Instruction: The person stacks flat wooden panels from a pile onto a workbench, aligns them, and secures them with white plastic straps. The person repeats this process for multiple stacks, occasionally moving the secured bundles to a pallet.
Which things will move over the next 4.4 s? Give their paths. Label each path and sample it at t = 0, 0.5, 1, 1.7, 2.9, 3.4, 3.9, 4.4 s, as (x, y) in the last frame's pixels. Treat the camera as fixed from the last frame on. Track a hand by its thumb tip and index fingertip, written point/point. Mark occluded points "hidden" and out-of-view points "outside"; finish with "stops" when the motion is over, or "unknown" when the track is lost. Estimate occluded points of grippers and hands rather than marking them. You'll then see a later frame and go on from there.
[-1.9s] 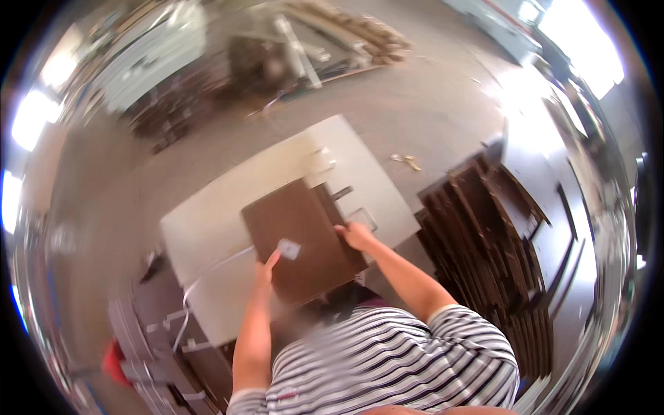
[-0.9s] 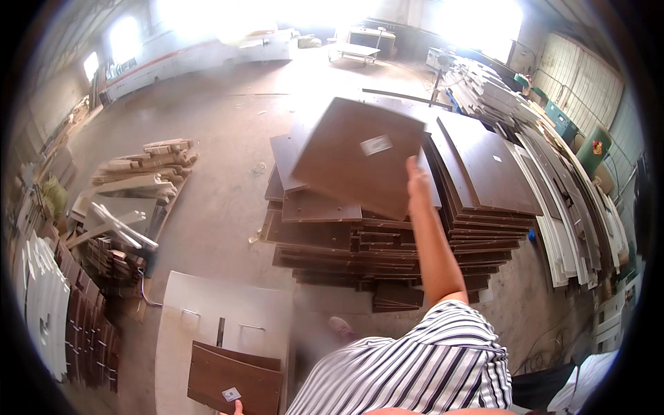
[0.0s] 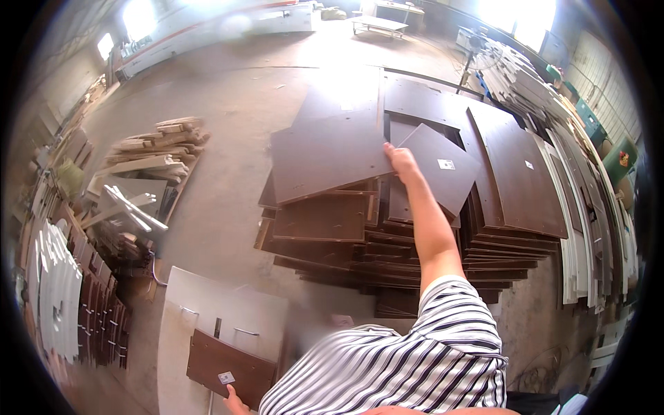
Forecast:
stack of small brown wooden panels: (230, 370) (234, 367) (233, 358) (238, 362) (224, 337) (215, 346) stops
small brown wooden panel with label: (330, 156) (437, 172) (424, 164) (229, 282) hidden hidden hidden hidden
white plastic strap: outside outside outside outside outside outside (189, 365) (170, 373)
left hand: (230, 384)/(230, 389) (232, 383)/(232, 388) (233, 380)/(230, 387) (239, 387)/(242, 388) (233, 360)/(236, 361) (216, 411)/(230, 410) (174, 405)/(162, 396) unknown
right hand: (386, 144)/(386, 159) (497, 181)/(493, 192) (388, 181)/(396, 173) (294, 274)/(281, 261) (236, 305)/(240, 298) (233, 309)/(235, 306) (204, 342)/(198, 342) (220, 274)/(218, 277)

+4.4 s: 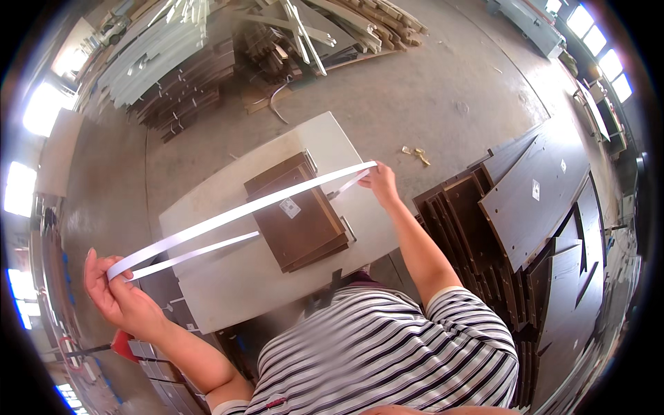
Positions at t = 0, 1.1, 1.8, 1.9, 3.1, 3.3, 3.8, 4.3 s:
white plastic strap: (244, 210) (241, 222) (276, 206) (276, 206) (292, 214) (293, 215) (297, 212) (295, 208)
left hand: (111, 272)/(91, 252) (143, 271)/(134, 253) (240, 243)/(223, 237) (268, 246)/(252, 246) (302, 297)/(308, 297) (309, 314)/(312, 313) (331, 329)/(331, 326) (329, 346)/(330, 343)
right hand: (371, 165)/(365, 165) (338, 188)/(334, 184) (349, 217)/(353, 213) (343, 227)/(348, 222) (337, 203)/(346, 203) (334, 205)/(342, 199) (327, 201)/(336, 198) (325, 196)/(329, 191)

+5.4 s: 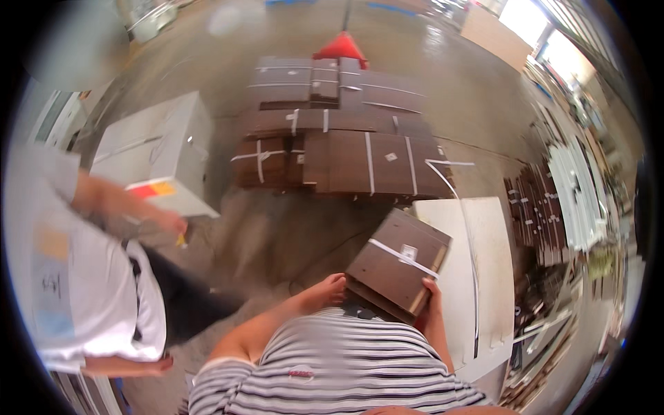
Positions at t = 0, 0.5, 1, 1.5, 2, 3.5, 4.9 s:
stack of small brown wooden panels: (399, 264) (363, 186) (409, 133) (411, 129) (409, 128) hidden hidden
white plastic strap: (403, 258) (366, 180) (411, 128) (412, 126) (410, 127) hidden hidden
left hand: (345, 280)/(347, 278) (322, 210)/(323, 208) (317, 236)/(316, 241) (319, 253)/(317, 259) (319, 250)/(317, 255) (393, 281)/(395, 281) (407, 326)/(412, 328)
right hand: (425, 281)/(418, 278) (385, 200)/(378, 203) (413, 139)/(412, 144) (408, 132)/(408, 143) (406, 148)/(408, 150) (399, 341)/(396, 343) outside

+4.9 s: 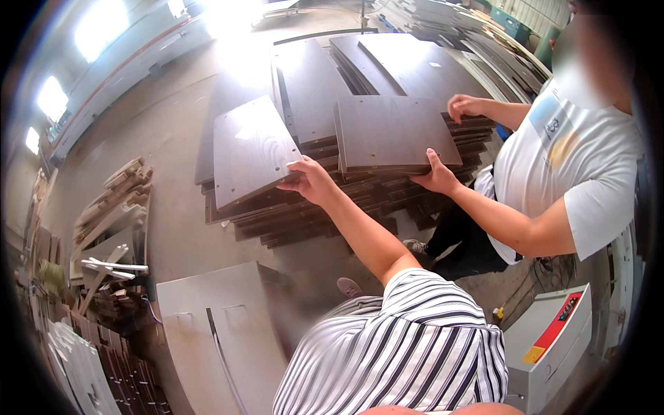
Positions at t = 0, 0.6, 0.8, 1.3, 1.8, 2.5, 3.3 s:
small brown wooden panel with label: (254, 150) (392, 147) (434, 171) (494, 217) (515, 227) (518, 219) hidden
left hand: (295, 347)/(287, 343) (287, 337)/(278, 331) (284, 333)/(276, 326) (276, 326)/(268, 317) (268, 329)/(258, 320) (278, 354)/(254, 338) (293, 352)/(284, 352)
right hand: (292, 165)/(287, 160) (408, 208)/(410, 191) (439, 228)/(442, 210) (487, 261)/(489, 250) (507, 263)/(509, 256) (514, 236)/(508, 231) (281, 162)/(286, 168)

